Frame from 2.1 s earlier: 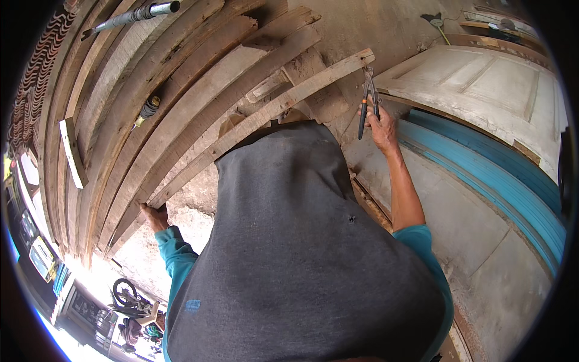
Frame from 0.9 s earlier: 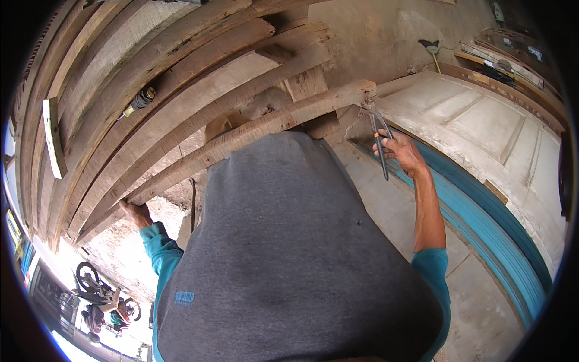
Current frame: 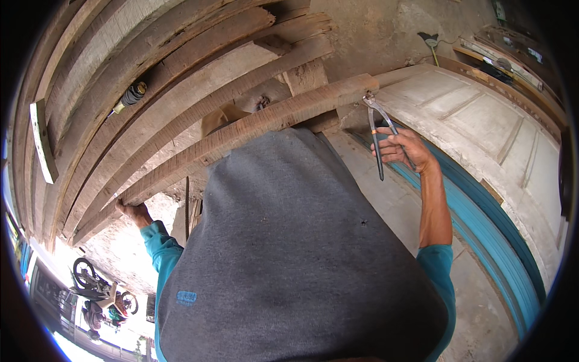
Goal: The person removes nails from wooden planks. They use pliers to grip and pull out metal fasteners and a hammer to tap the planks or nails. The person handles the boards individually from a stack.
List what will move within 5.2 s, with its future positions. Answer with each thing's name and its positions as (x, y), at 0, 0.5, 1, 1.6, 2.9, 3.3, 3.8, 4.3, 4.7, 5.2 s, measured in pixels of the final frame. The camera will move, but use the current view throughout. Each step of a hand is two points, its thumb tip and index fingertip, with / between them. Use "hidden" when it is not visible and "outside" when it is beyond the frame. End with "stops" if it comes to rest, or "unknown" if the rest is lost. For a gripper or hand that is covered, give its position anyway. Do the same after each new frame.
long wooden plank: (224, 140) (228, 144) (230, 145) (227, 146) (234, 157) (236, 163) (210, 172) (207, 135) (212, 135) (218, 139)
metal pincer pliers: (383, 132) (386, 136) (381, 136) (381, 136) (381, 138) (383, 139) (388, 133) (395, 115) (247, 73) (205, 82)
left hand: (116, 198)/(120, 188) (118, 203)/(122, 191) (118, 203)/(121, 191) (118, 204)/(121, 191) (118, 204)/(121, 192) (118, 204)/(122, 192) (122, 201)/(124, 193) (123, 191)/(134, 188) (124, 187)/(138, 180) (92, 202)/(101, 194)
right hand: (392, 136)/(380, 131) (385, 134)/(376, 141) (375, 136)/(372, 146) (381, 133)/(374, 141) (373, 141)/(371, 147) (373, 140)/(371, 148) (378, 134)/(374, 141) (384, 126)/(380, 120) (222, 113)/(219, 94) (190, 106)/(167, 89)

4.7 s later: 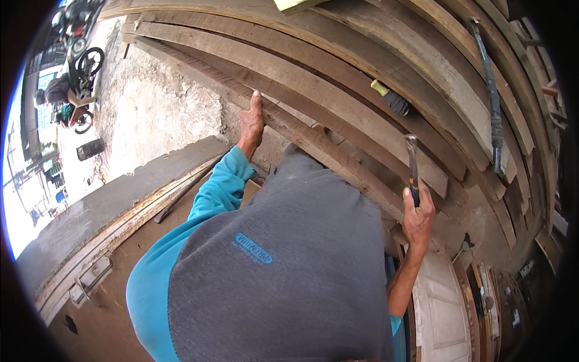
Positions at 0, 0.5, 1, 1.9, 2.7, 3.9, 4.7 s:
metal pincer pliers: (413, 172) (391, 135) (393, 141) (391, 147) stops
claw hammer: (492, 92) (492, 92) (492, 92) (498, 98) (381, 256) (355, 258) (370, 268)
yellow chisel with black-wrapped handle: (391, 98) (391, 98) (401, 106) (375, 142) (367, 172) (457, 254) (447, 261)
left hand: (258, 92)/(264, 101) (271, 77)/(272, 81) (386, 107)/(399, 102) (372, 142)/(399, 141) (366, 185)/(373, 170) (449, 269)/(456, 252) (438, 270)/(445, 267)
right hand: (409, 192)/(416, 179) (393, 154)/(409, 135) (394, 159)/(412, 141) (477, 121)/(476, 135) (379, 246)/(370, 245) (347, 250)/(342, 248) (366, 263)/(361, 262)

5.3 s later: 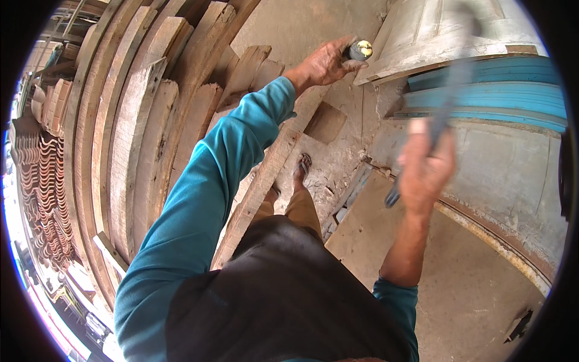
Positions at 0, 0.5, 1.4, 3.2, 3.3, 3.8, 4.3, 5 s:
long wooden plank: (250, 205) (250, 205) (250, 205) (244, 227) (242, 226) (240, 217) stops
claw hammer: (441, 118) (391, 119) (400, 41) (385, 85) (388, 85) (372, 74) (397, 137) (502, 241)
yellow chisel with black-wrapped handle: (358, 52) (358, 42) (373, 44) (354, 98) (357, 97) (351, 84) (342, 67) (348, 72)
left hand: (366, 68)/(360, 48) (364, 65)/(353, 45) (259, 224)/(241, 197) (238, 249)/(232, 223) (241, 252)/(233, 225) (351, 99)/(355, 65) (348, 86)/(349, 72) (348, 85)/(346, 69)
right hand: (419, 124)/(415, 130) (375, 127)/(380, 132) (368, 34)/(386, 48) (355, 88)/(372, 90) (354, 81)/(374, 86) (343, 70)/(361, 78) (384, 141)/(389, 150) (523, 222)/(488, 193)

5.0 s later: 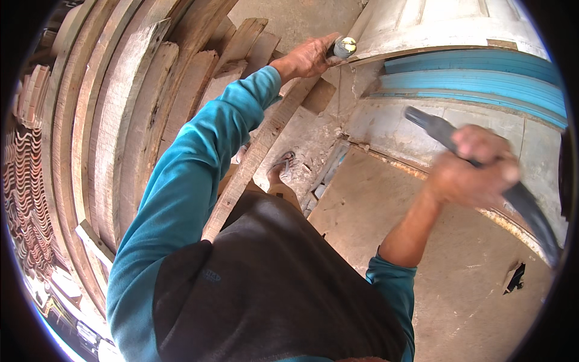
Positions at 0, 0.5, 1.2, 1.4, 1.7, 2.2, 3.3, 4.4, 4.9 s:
long wooden plank: (233, 192) (233, 192) (233, 175) (229, 178) stops
claw hammer: (496, 174) (366, 145) (258, 146) (262, 145) (262, 145) (265, 145) (433, 107) (487, 100) (508, 121)
yellow chisel with black-wrapped handle: (342, 48) (337, 43) (324, 30) (324, 35) (316, 21) (309, 26) (326, 27) (327, 33) (339, 39)
left hand: (341, 60)/(340, 45) (337, 57)/(340, 42) (333, 38)/(335, 35) (342, 26)/(337, 27) (339, 21)/(334, 19) (321, 27)/(321, 30) (345, 37)/(337, 39) (339, 39)/(337, 41) (351, 52)/(344, 44)
right hand: (510, 157)/(478, 140) (351, 145)/(351, 151) (234, 163)/(265, 139) (233, 156)/(264, 144) (231, 159)/(255, 150) (234, 158)/(255, 153) (412, 99)/(410, 93) (475, 71)/(462, 73) (498, 111)/(481, 91)

